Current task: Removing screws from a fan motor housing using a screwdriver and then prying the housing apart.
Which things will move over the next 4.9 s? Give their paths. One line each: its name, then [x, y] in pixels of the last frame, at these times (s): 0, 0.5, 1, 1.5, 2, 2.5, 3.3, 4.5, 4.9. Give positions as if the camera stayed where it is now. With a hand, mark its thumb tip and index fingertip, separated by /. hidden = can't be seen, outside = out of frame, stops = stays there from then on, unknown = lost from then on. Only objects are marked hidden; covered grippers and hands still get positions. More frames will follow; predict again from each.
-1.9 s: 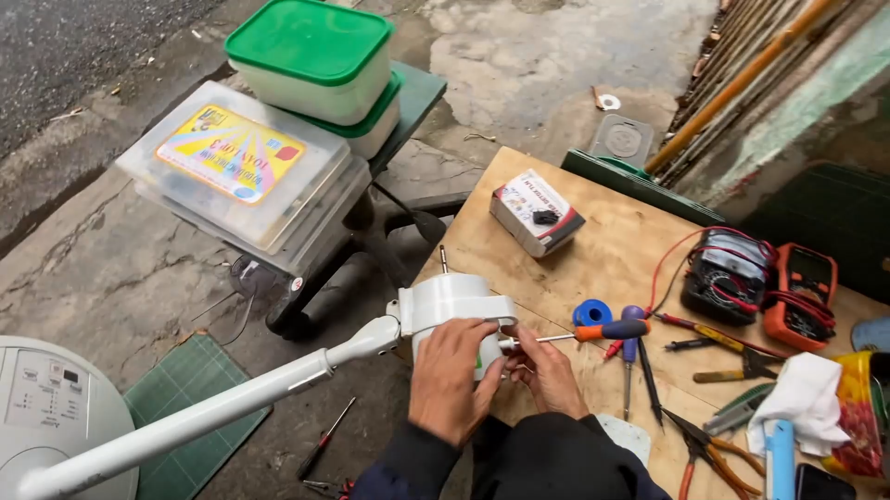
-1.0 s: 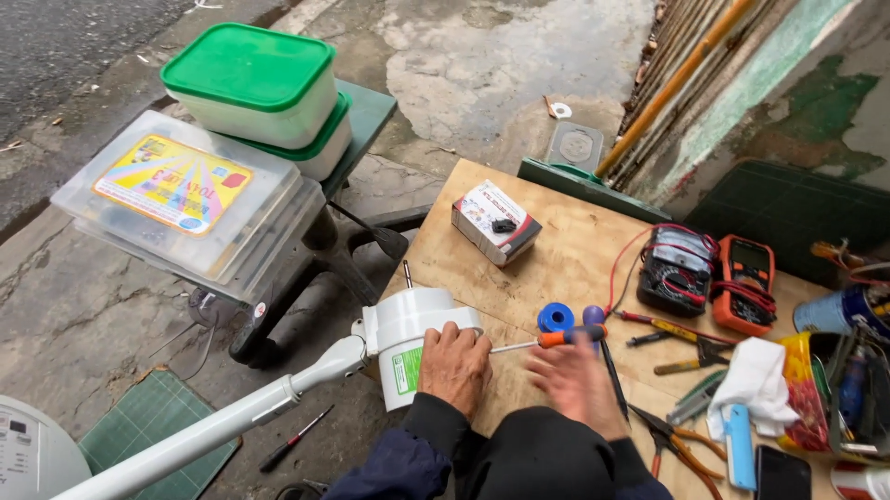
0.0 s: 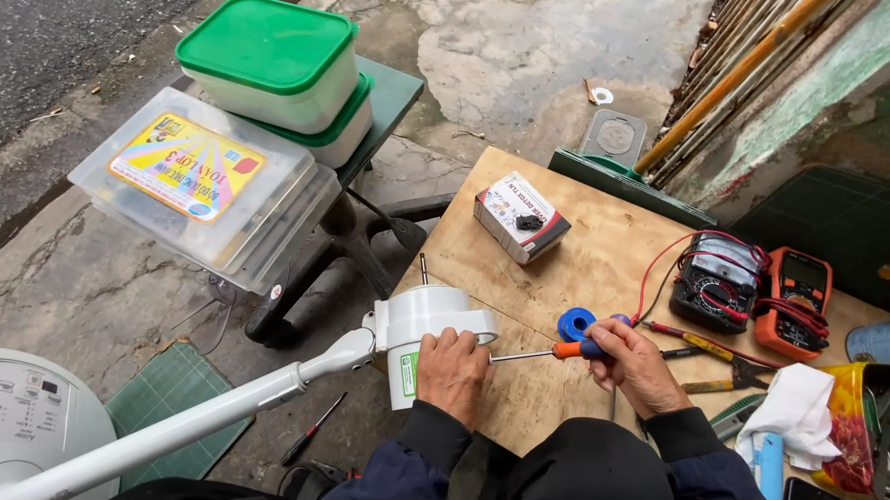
white pedestal fan: [426, 325] [426, 335] [432, 341] stops
orange and navy screwdriver: [562, 350] [570, 373] [559, 375] [570, 368] [574, 369] [568, 361] [575, 363] [584, 368] [602, 394]
left hand: [485, 357]/[474, 369] [494, 373]/[480, 383] [502, 375]/[485, 392] [492, 368]/[487, 392] [485, 367]/[486, 393] [485, 365]/[486, 392] [497, 374]/[488, 390] stops
right hand: [598, 330]/[588, 336] [598, 364]/[573, 362] [534, 383]/[539, 392] [538, 375]/[547, 377] [514, 378]/[529, 379] [539, 371]/[541, 384] [544, 364]/[531, 373] [530, 370]/[546, 384] [556, 380]/[570, 388]

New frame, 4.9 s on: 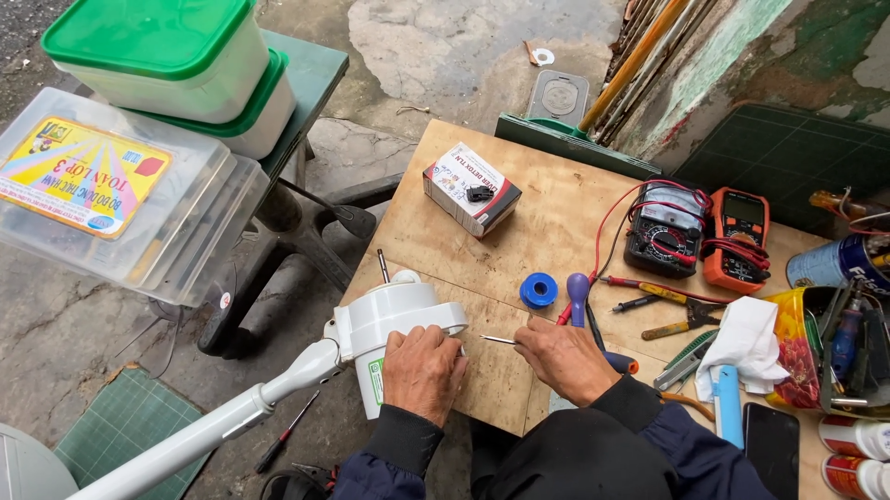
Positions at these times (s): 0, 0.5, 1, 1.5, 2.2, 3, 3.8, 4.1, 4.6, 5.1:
orange and navy screwdriver: [560, 353] [597, 333] stops
purple screwdriver: [577, 319] [577, 319] [577, 319] [577, 319] [577, 319] [577, 319] [575, 315] [639, 286] [539, 326] [540, 326]
left hand: [460, 352]/[448, 360] [294, 372]/[293, 375] [372, 378]/[355, 378] [399, 379]/[356, 367] [396, 373]/[350, 354] [401, 379]/[336, 359] [340, 394]/[385, 398] [407, 379]/[409, 366] [457, 363]/[449, 346] [457, 354]/[450, 350]
right hand: [516, 346]/[531, 352] [463, 350]/[456, 352] [456, 350]/[452, 348] [454, 342]/[451, 353] [454, 355]/[454, 346] [655, 398]/[637, 407] [559, 285]/[580, 274] [636, 268]/[653, 250] [566, 300]/[572, 301] [570, 302]/[575, 301]

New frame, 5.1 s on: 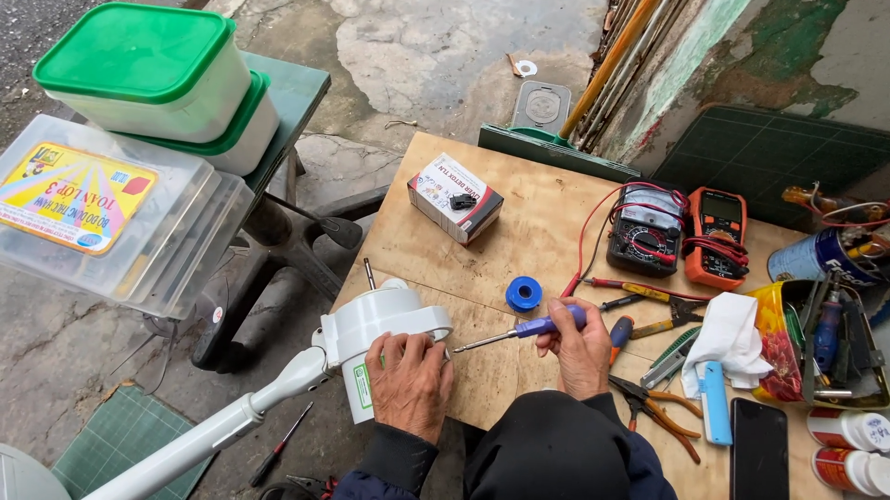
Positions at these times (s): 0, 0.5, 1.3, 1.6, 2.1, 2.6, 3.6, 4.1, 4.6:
white pedestal fan: [378, 324] [379, 323] [381, 323] [381, 324] [381, 324] [383, 323] [386, 332] [412, 340] [410, 335]
purple screwdriver: [526, 328] [530, 327] [503, 339] [503, 335] [501, 333] [504, 344] [492, 341] [502, 361] [498, 368]
left hand: [444, 358]/[437, 354] [442, 356]/[432, 362] [451, 360]/[437, 363] [453, 361]/[439, 362] [453, 359]/[441, 357] [455, 357]/[442, 359] [150, 463]/[173, 479] [169, 405]/[158, 439] [165, 365]/[161, 372]
right hand: [553, 302]/[559, 302] [559, 303]/[564, 303] [519, 302]/[536, 346] [516, 308]/[533, 329] [518, 331]/[516, 325] [502, 346]/[494, 357] [474, 344]/[467, 335] [484, 359]/[457, 316] [467, 363]/[452, 319]

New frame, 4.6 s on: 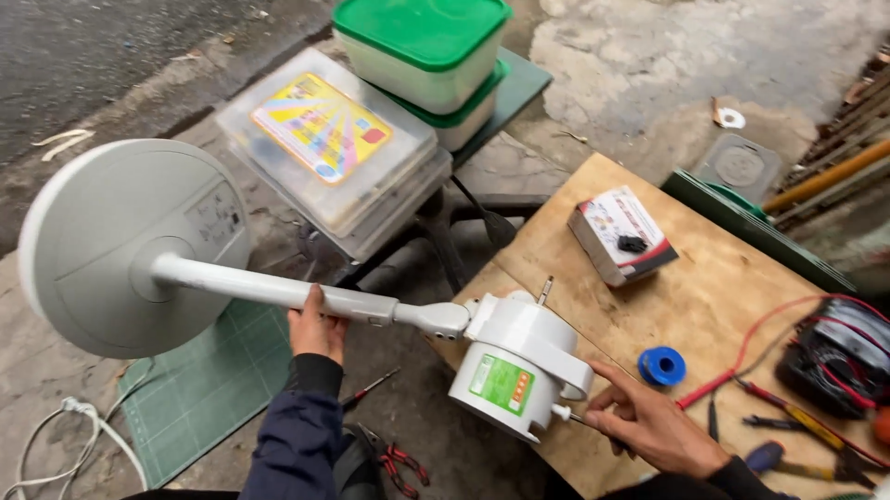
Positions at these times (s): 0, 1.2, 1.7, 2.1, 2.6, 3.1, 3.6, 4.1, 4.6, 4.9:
white pedestal fan: [520, 353] [519, 333] [518, 339] [504, 319] [538, 404] [534, 367] [533, 362] [539, 367] stops
purple screwdriver: [619, 435] [619, 442] [622, 450] [603, 420] [631, 465] [628, 464] [615, 453] [623, 450] [621, 461] [617, 454]
left hand: [314, 289]/[305, 292] [565, 411]/[553, 413] [566, 417]/[559, 419] [548, 384]/[542, 385] outside/[573, 492] [537, 421]/[472, 355] [538, 422]/[475, 355] [563, 447]/[563, 419] [561, 432]/[563, 422] [561, 429]/[563, 423]

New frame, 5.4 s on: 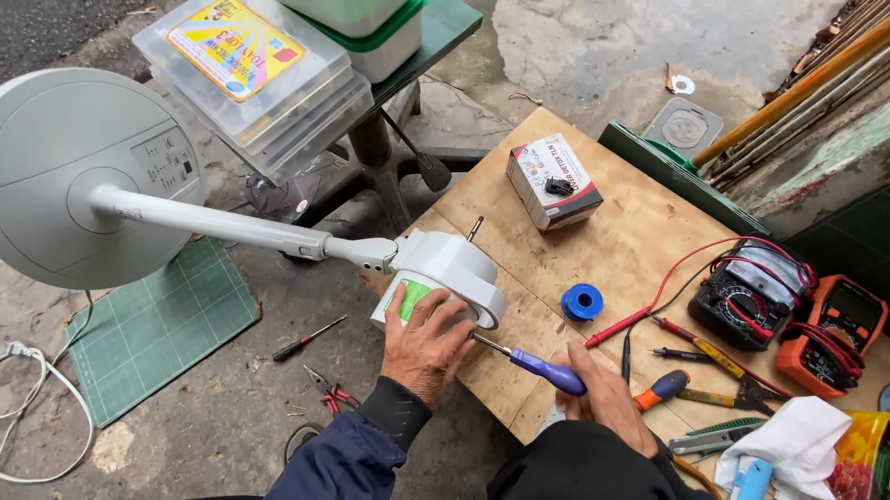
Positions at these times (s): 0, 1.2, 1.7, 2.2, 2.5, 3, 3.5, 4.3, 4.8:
right hand: [564, 378]/[550, 357] [539, 376]/[536, 342] [538, 370]/[534, 386] [531, 377]/[530, 364] [529, 355]/[529, 388] [519, 374]/[527, 357] [544, 350]/[533, 372] [547, 355]/[535, 371] [526, 372]/[522, 370]

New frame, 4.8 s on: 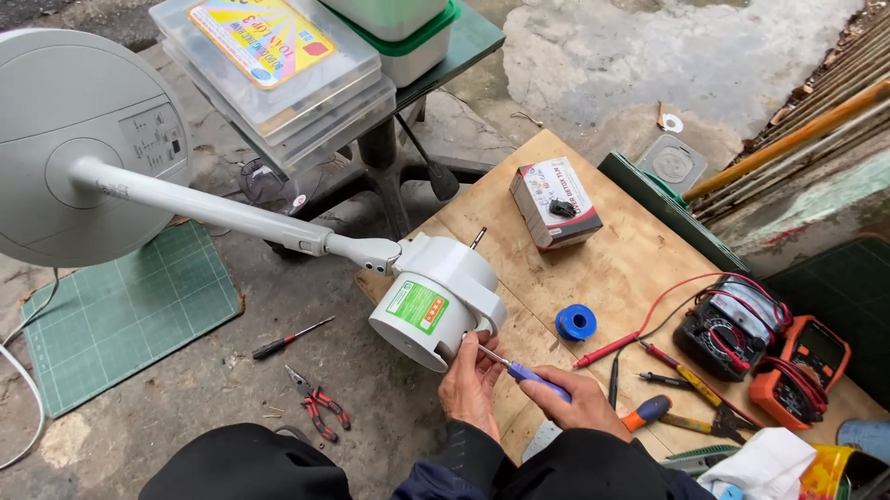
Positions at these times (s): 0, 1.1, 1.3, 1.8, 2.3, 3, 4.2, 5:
right hand: [527, 385]/[520, 382] [533, 393]/[529, 359] [555, 369]/[532, 364] [540, 383]/[532, 367] [532, 377]/[521, 371] [511, 380]/[526, 377] [504, 370]/[518, 364] [509, 374]/[509, 363]

